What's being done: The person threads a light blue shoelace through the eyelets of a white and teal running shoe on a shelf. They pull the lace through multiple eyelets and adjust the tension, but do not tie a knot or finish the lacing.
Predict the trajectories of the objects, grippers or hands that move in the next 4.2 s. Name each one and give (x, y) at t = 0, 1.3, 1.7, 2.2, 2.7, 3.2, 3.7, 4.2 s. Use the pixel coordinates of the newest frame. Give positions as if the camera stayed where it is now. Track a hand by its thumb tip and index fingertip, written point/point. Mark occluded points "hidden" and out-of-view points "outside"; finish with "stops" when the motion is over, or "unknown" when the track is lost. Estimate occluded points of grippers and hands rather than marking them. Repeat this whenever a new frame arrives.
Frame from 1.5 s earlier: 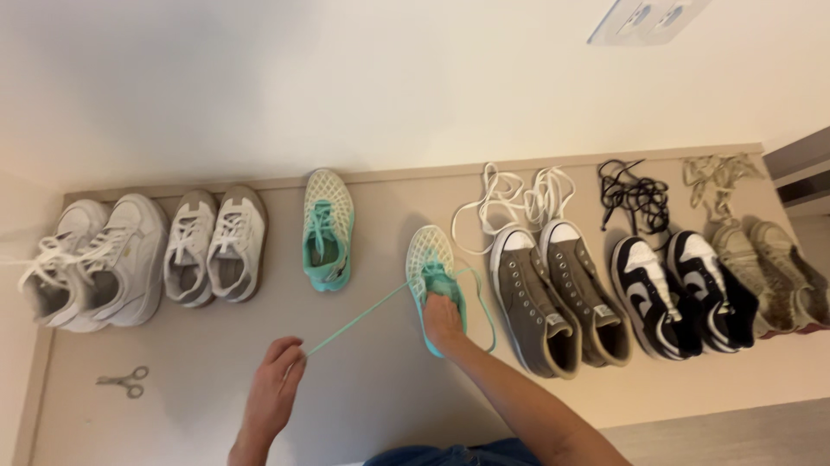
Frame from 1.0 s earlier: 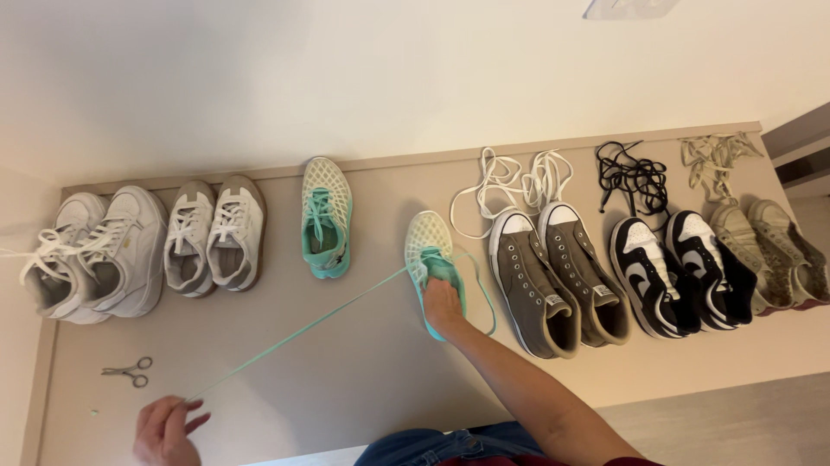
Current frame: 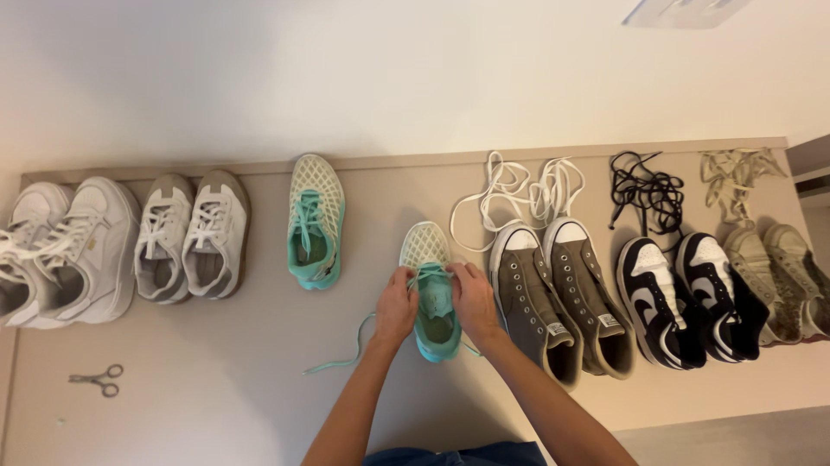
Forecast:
left hand: (411, 290)/(409, 275) (418, 270)/(415, 267) (418, 272)/(423, 268) (414, 278)/(414, 269) (411, 272)/(415, 263) (424, 275)/(424, 273) (415, 267)/(415, 265) (414, 274)/(413, 271)
right hand: (455, 278)/(449, 270) (447, 273)/(448, 263) (440, 279)/(434, 266) (426, 271)/(425, 265) (446, 268)/(444, 256) (455, 287)/(442, 260) (444, 283)/(429, 265) (427, 269)/(425, 267)

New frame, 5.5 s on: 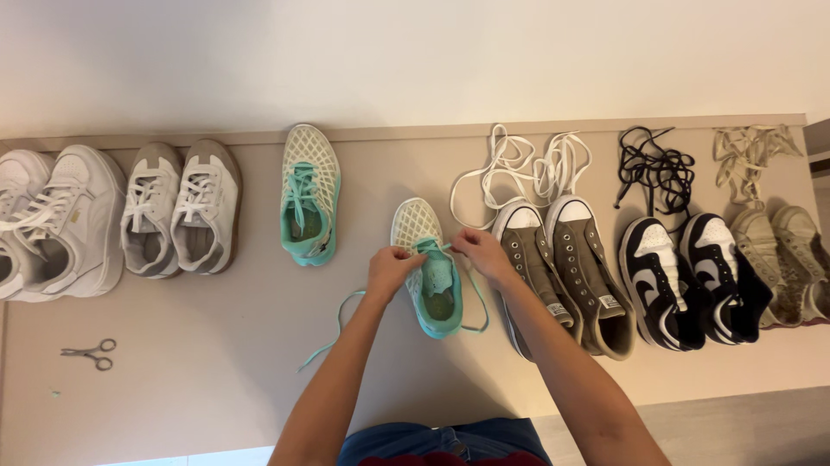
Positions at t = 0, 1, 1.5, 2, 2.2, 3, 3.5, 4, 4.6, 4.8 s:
white and teal running shoe: (429, 267) (439, 287) (439, 287) (439, 287) (439, 287) (439, 287) (433, 276) stops
light blue shoelace: (428, 247) (439, 306) (453, 346) (467, 349) (468, 351) (451, 259) (434, 256) stops
left hand: (420, 260)/(410, 264) (433, 154)/(456, 121) (474, 107)/(459, 91) (475, 98)/(479, 86) (482, 98)/(483, 87) (413, 305)/(398, 300) (426, 288)/(411, 290) (425, 253)/(422, 250) (427, 245)/(421, 244) (425, 246)/(420, 244)
right hand: (453, 240)/(452, 247) (517, 134)/(493, 105) (516, 91)/(512, 80) (520, 91)/(515, 94) (525, 89)/(520, 90) (498, 279)/(505, 269) (456, 279)/(453, 267) stops

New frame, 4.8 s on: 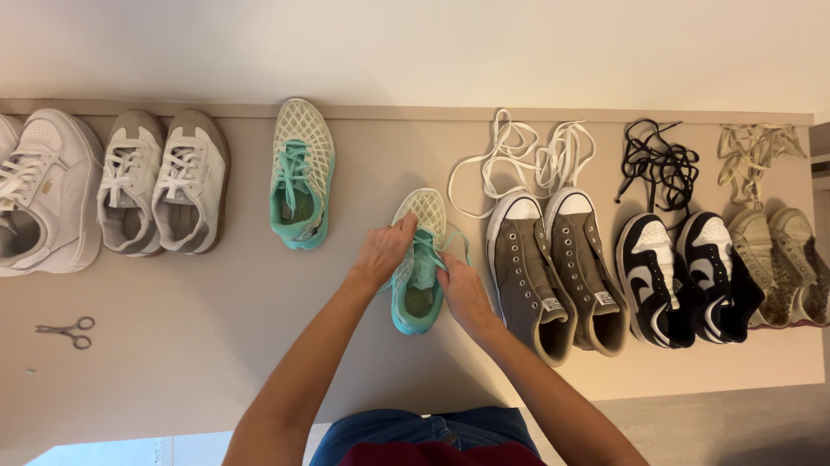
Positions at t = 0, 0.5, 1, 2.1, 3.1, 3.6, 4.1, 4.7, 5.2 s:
light blue shoelace: (423, 237) (424, 241) (421, 243) (425, 237) (407, 244) (404, 243) (403, 245) (402, 247) (401, 279)
left hand: (411, 230)/(406, 228) (392, 235)/(387, 232) (414, 253)/(411, 246) (419, 254)/(416, 251) (383, 257)/(369, 249) (342, 269)/(347, 257) (373, 254)/(378, 264) (383, 250)/(385, 261) (388, 198)/(408, 189)
right hand: (439, 269)/(438, 255) (442, 258)/(454, 248) (429, 254)/(433, 243) (433, 247)/(439, 247) (425, 256)/(431, 250) (427, 260)/(433, 257) (422, 251)/(431, 256) (429, 242)/(435, 248) (469, 182)/(452, 196)

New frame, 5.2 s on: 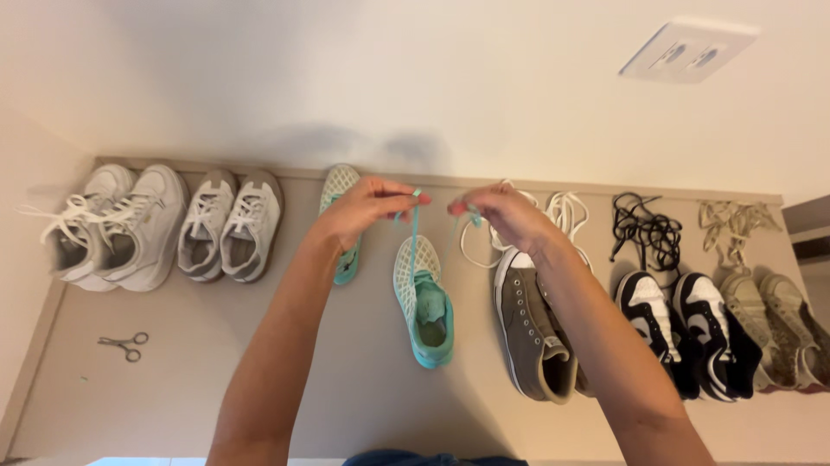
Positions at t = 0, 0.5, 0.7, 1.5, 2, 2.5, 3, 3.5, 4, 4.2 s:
light blue shoelace: (419, 272) (428, 299) (432, 299) (434, 277) (423, 269) (415, 272) (415, 273) (416, 273) (420, 266) (421, 267)
left hand: (412, 205)/(425, 203) (439, 132)/(455, 120) (452, 118)/(428, 110) (346, 227)/(341, 210) (394, 281)/(392, 278) (416, 281)/(406, 272) (414, 281)/(406, 272) (414, 281)/(408, 272) (414, 277)/(408, 272) (411, 258)/(410, 256)
right hand: (469, 200)/(457, 212) (478, 132)/(472, 121) (484, 118)/(502, 103) (530, 224)/(527, 217) (443, 271)/(442, 267) (420, 268)/(418, 266) (416, 266)/(415, 258) (418, 264)/(421, 256) (436, 247)/(432, 237) (444, 256)/(447, 251)

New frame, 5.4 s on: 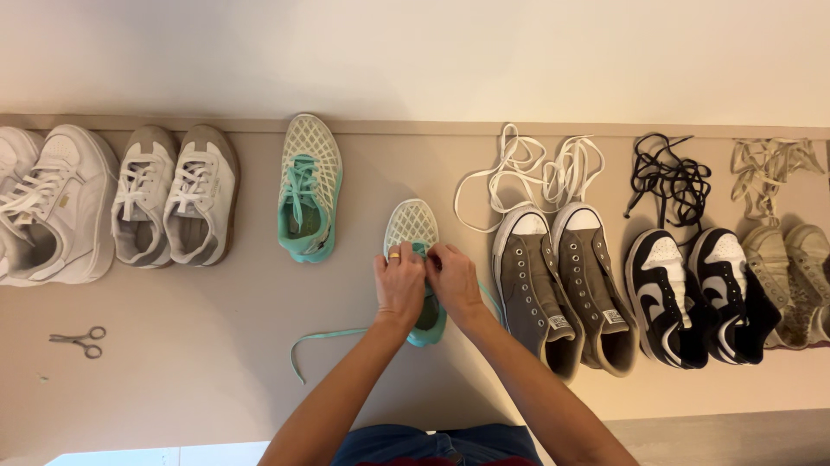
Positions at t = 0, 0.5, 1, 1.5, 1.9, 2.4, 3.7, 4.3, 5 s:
left hand: (413, 268)/(411, 266) (412, 273)/(411, 264) (410, 286)/(408, 265) (412, 277)/(409, 264) (412, 266)/(415, 264) (402, 275)/(404, 268) (407, 265)/(395, 249) (416, 245)/(414, 247) (398, 227)/(398, 226)

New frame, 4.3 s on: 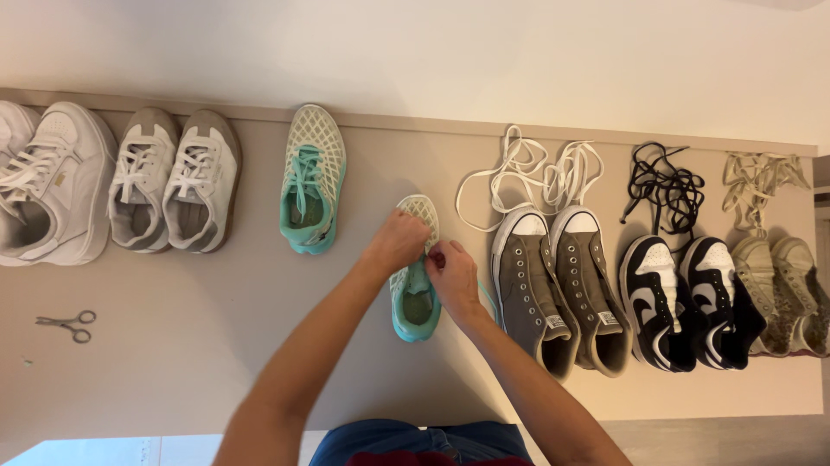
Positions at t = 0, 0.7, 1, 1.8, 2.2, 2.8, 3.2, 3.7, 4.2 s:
light blue shoelace: (423, 254) (414, 246) (413, 248) (415, 247) (419, 279) (437, 350) (439, 345) (438, 348) (426, 308)
left hand: (418, 242)/(416, 243) (402, 223)/(401, 222) (399, 249)/(394, 263) (386, 262)/(390, 273) (371, 242)/(391, 242) (503, 151)/(512, 142) (512, 124)/(473, 117) (515, 109)/(468, 111) (323, 156)/(303, 128)
right hand: (428, 260)/(433, 257) (429, 259)/(432, 255) (425, 254)/(432, 254) (442, 252)/(443, 259) (477, 235)/(481, 249) (566, 147)/(554, 131) (578, 118)/(631, 80) (568, 110)/(611, 36) (602, 125)/(597, 117)

